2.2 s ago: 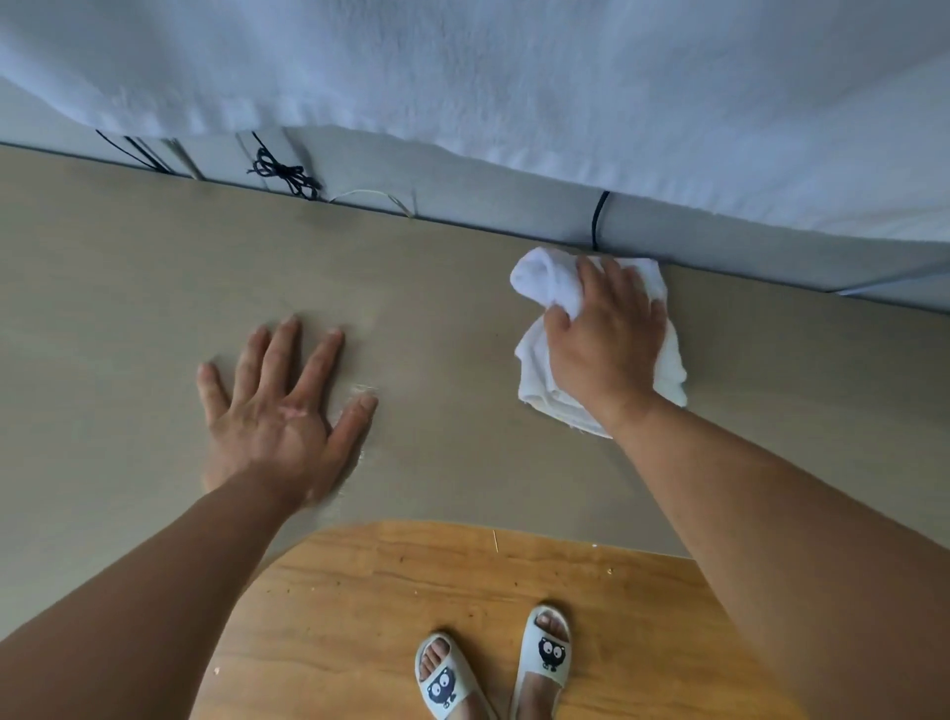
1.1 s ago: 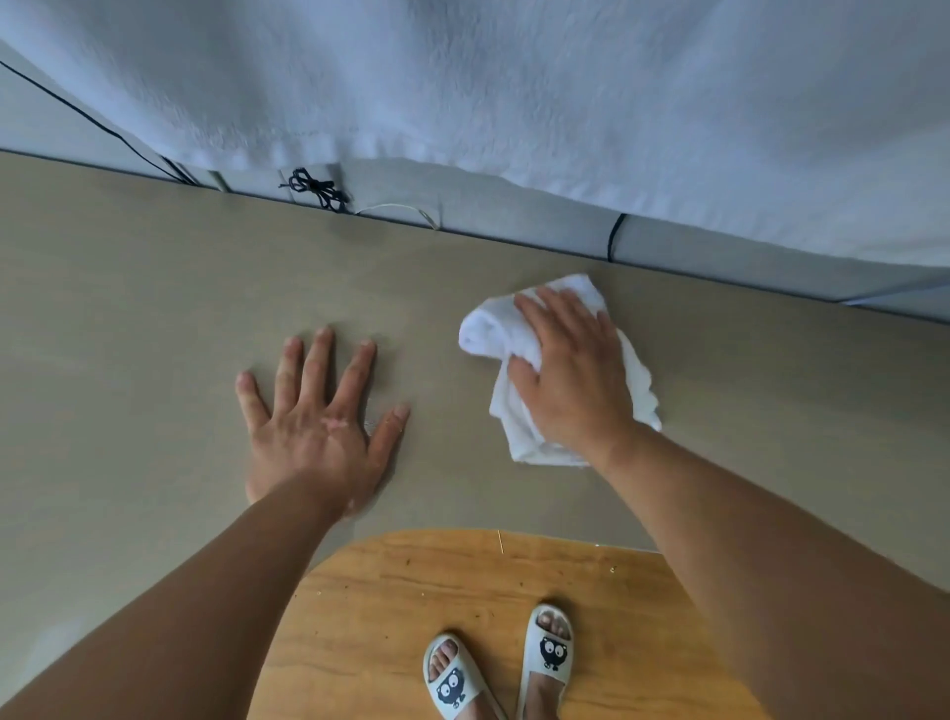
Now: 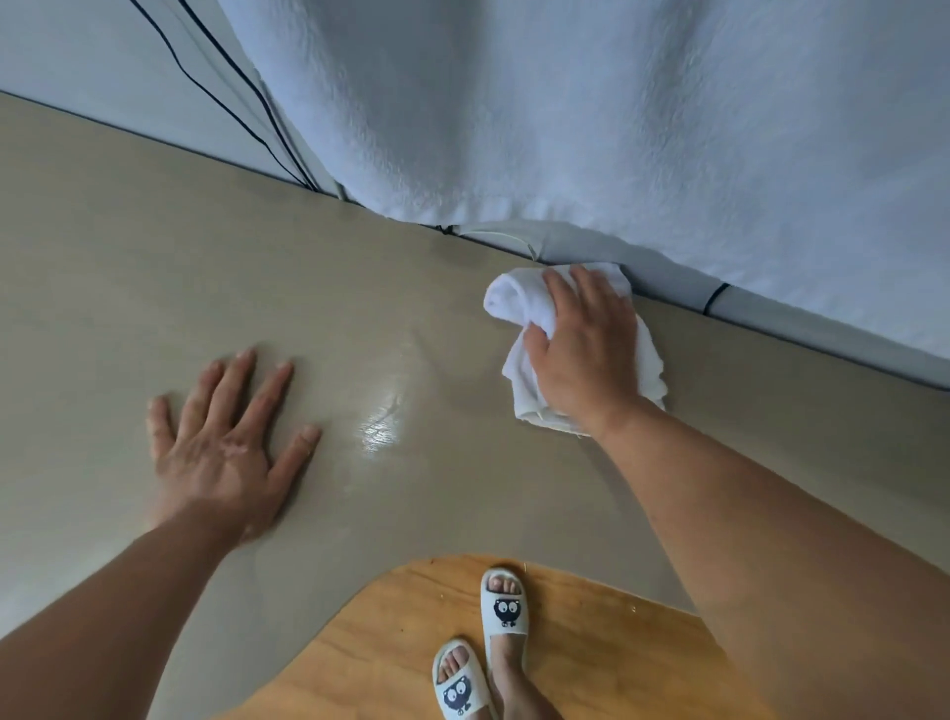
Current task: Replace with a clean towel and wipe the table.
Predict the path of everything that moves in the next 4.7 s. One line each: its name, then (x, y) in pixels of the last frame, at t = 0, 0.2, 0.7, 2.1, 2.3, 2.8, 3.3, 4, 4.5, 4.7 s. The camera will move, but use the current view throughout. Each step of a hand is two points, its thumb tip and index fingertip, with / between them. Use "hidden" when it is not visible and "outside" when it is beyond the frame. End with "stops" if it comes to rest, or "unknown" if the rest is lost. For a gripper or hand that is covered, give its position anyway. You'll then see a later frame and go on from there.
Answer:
white folded towel: (576, 347) (553, 332) (469, 458) (370, 456) (285, 575) (341, 396) (360, 278) (216, 552) (300, 359) (211, 489)
left hand: (308, 421)/(278, 365) (307, 422)/(277, 364) (306, 424)/(281, 359) (240, 433)/(266, 363) (182, 412)/(191, 334) (161, 385)/(166, 314) (154, 383)/(161, 310) (143, 367)/(161, 310) (150, 368)/(167, 312) (156, 371)/(166, 312)
right hand: (537, 327)/(551, 290) (517, 309)/(540, 277) (420, 444)/(439, 385) (315, 459)/(322, 391) (225, 600)/(227, 503) (291, 385)/(326, 319) (298, 246)/(349, 212) (169, 572)/(166, 490) (232, 346)/(265, 298) (144, 489)/(181, 418)

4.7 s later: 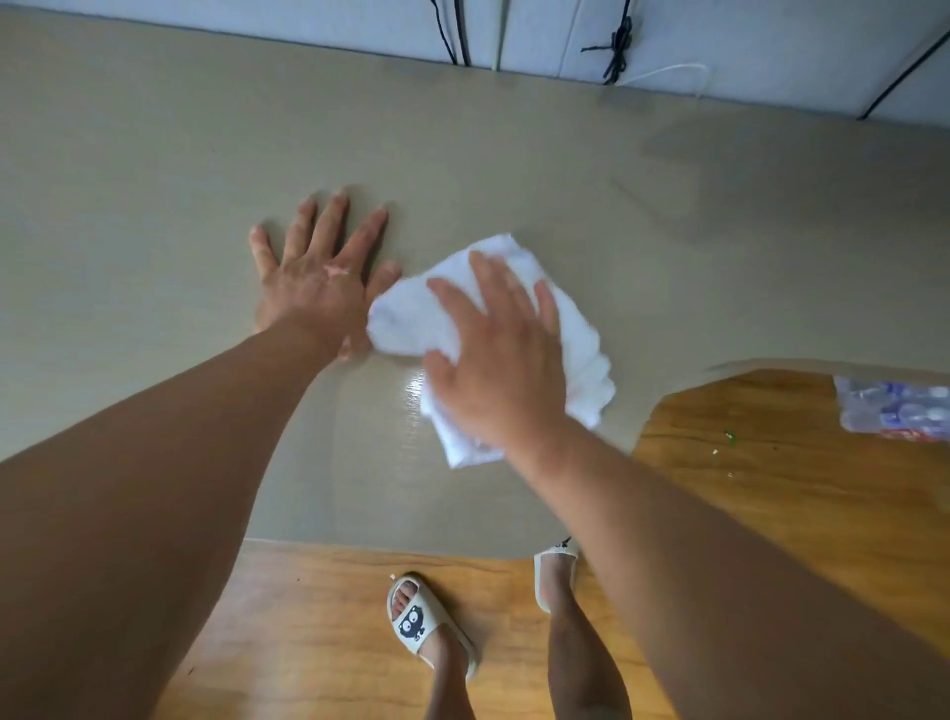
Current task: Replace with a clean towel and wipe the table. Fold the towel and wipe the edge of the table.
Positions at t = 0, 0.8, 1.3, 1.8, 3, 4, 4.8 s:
white folded towel: (493, 349) (678, 323) (504, 513) (524, 475) (440, 248) (323, 327) (328, 120)
left hand: (383, 264)/(374, 205) (372, 326)/(344, 266) (371, 344)/(344, 276) (451, 421)/(410, 365) (203, 326)/(166, 262) (168, 251)/(154, 204) (171, 245)/(154, 205)
right hand: (439, 357)/(438, 294) (634, 307)/(635, 263) (461, 503)/(452, 435) (576, 366)/(544, 393) (351, 233)/(399, 163) (240, 313)/(272, 243) (254, 87)/(294, 36)

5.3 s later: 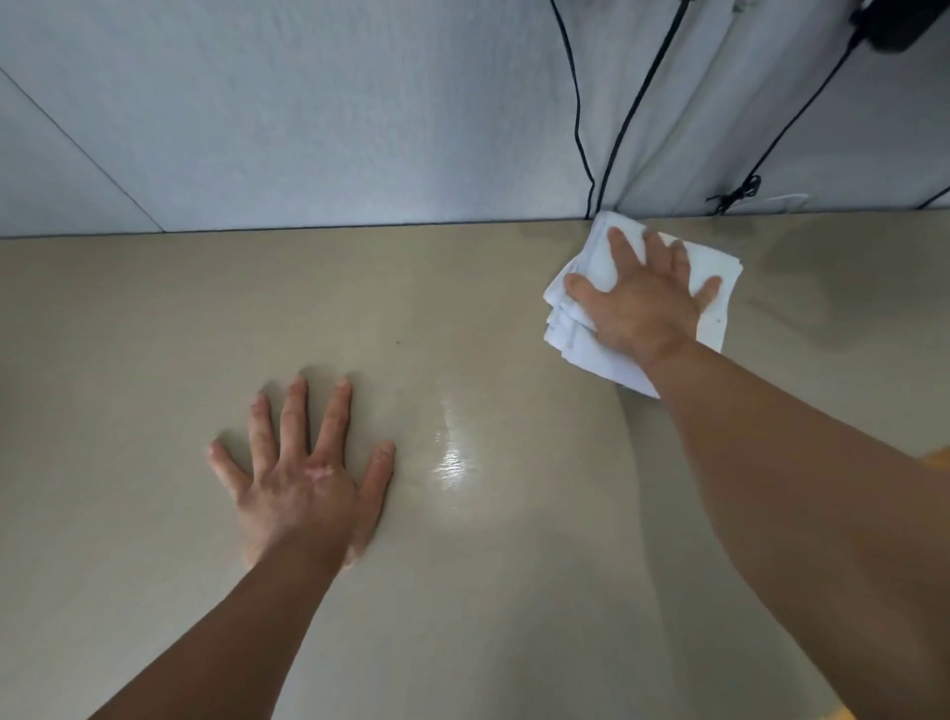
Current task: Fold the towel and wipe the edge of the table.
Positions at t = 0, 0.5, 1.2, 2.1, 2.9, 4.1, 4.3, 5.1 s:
white folded towel: (644, 304) (523, 561) (457, 292) (580, 365) (469, 631) (450, 704) outside (408, 421)
left hand: (381, 439)/(336, 377) (378, 437)/(336, 378) (367, 435)/(330, 381) (342, 492)/(309, 421) (343, 488)/(312, 421) (325, 507)/(317, 438) (292, 537)/(269, 456) (234, 511)/(227, 444)
right hand: (570, 277)/(613, 234) (445, 565)/(453, 479) (390, 273)/(405, 226) (516, 352)/(535, 296) (388, 620)/(429, 528) outside/(394, 613) outside/(416, 650) (319, 428)/(371, 342)

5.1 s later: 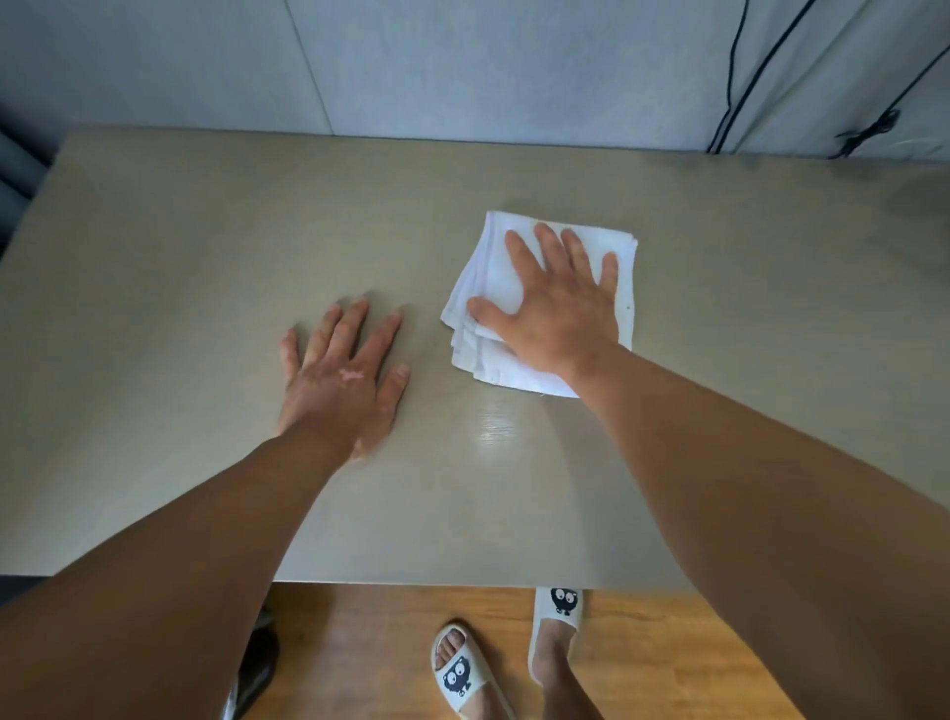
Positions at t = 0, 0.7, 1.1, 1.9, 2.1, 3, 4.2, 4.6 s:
white folded towel: (545, 304) (502, 439) (487, 244) (433, 266) (408, 382) (383, 495) (348, 356) (351, 306)
left hand: (397, 359)/(390, 308) (308, 298)/(284, 253) (312, 285)/(284, 245) (305, 281)/(284, 235) (305, 284)/(287, 236) (276, 327)/(263, 274) (245, 331)/(237, 280) (192, 325)/(171, 283)
right hand: (473, 296)/(515, 235) (431, 453)/(456, 369) (422, 245)/(456, 189) (365, 273)/(391, 213) (343, 404)/(359, 333) (310, 502)/(376, 433) (275, 378)/(311, 306) (292, 312)/(324, 251)

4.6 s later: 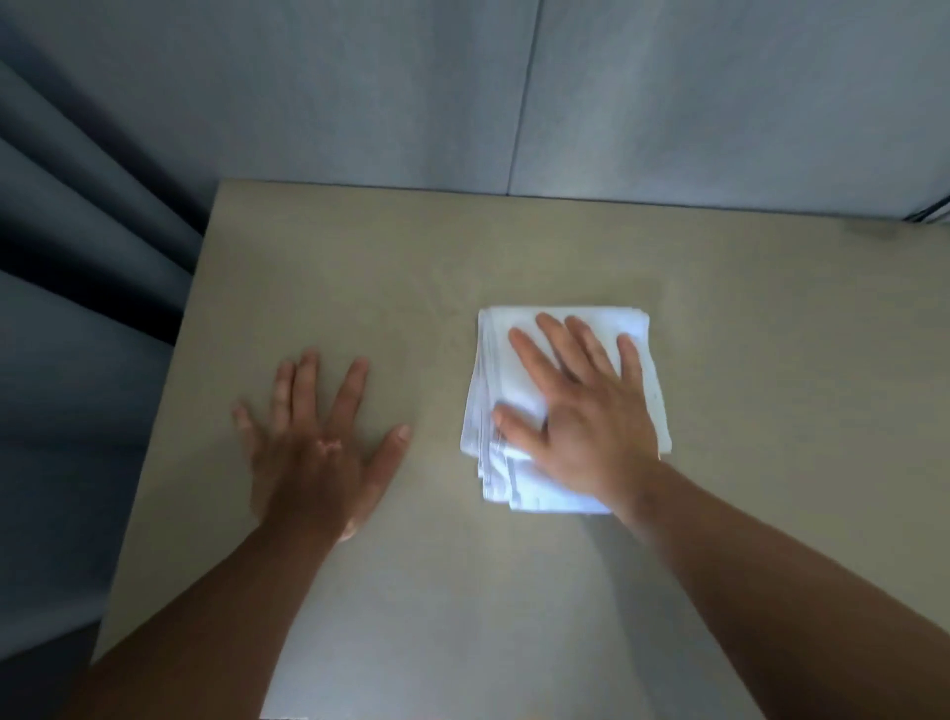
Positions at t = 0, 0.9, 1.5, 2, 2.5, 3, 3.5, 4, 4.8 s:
white folded towel: (566, 408) (497, 417) (456, 644) (410, 399) (396, 629) (338, 461) (363, 628) (425, 338) (294, 251)
left hand: (394, 426)/(354, 369) (365, 411)/(349, 359) (286, 477)/(266, 415) (254, 471)/(249, 420) (243, 472)/(253, 417) (191, 484)/(196, 429) (223, 465)/(208, 441) (262, 390)/(247, 344) (235, 388)/(201, 338)
right hand: (502, 414)/(523, 339) (434, 449)/(433, 375) (374, 670)/(390, 571) (338, 391)/(361, 322) (317, 641)/(346, 554) (254, 450)/(285, 381) (284, 659)/(305, 561) (356, 323)/(390, 261) (204, 238)/(238, 173)

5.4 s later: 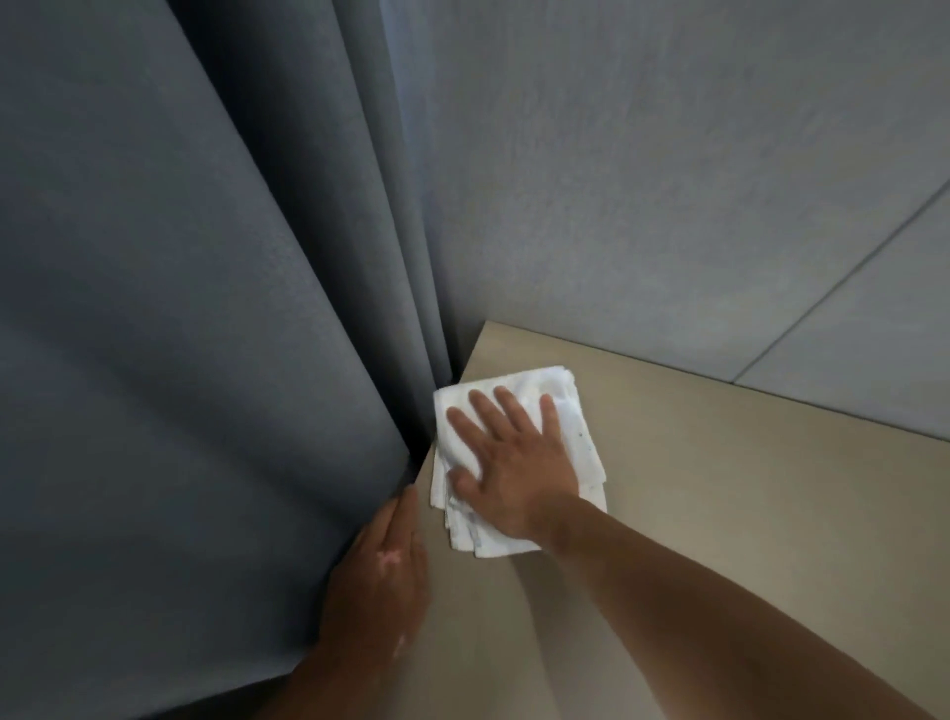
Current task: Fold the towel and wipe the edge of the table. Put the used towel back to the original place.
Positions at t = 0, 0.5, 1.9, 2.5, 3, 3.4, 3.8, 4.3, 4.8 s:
white folded towel: (517, 460) (505, 557) (471, 547) outside (640, 658) outside outside outside hidden
left hand: (407, 533)/(403, 492) (391, 624)/(383, 563) (315, 696)/(344, 651) outside/(340, 646) (450, 708)/(435, 652) outside/(625, 611) outside outside unknown
right hand: (452, 463)/(453, 404) (462, 599)/(454, 490) (384, 556)/(444, 472) outside (541, 627)/(614, 547) outside outside outside unknown

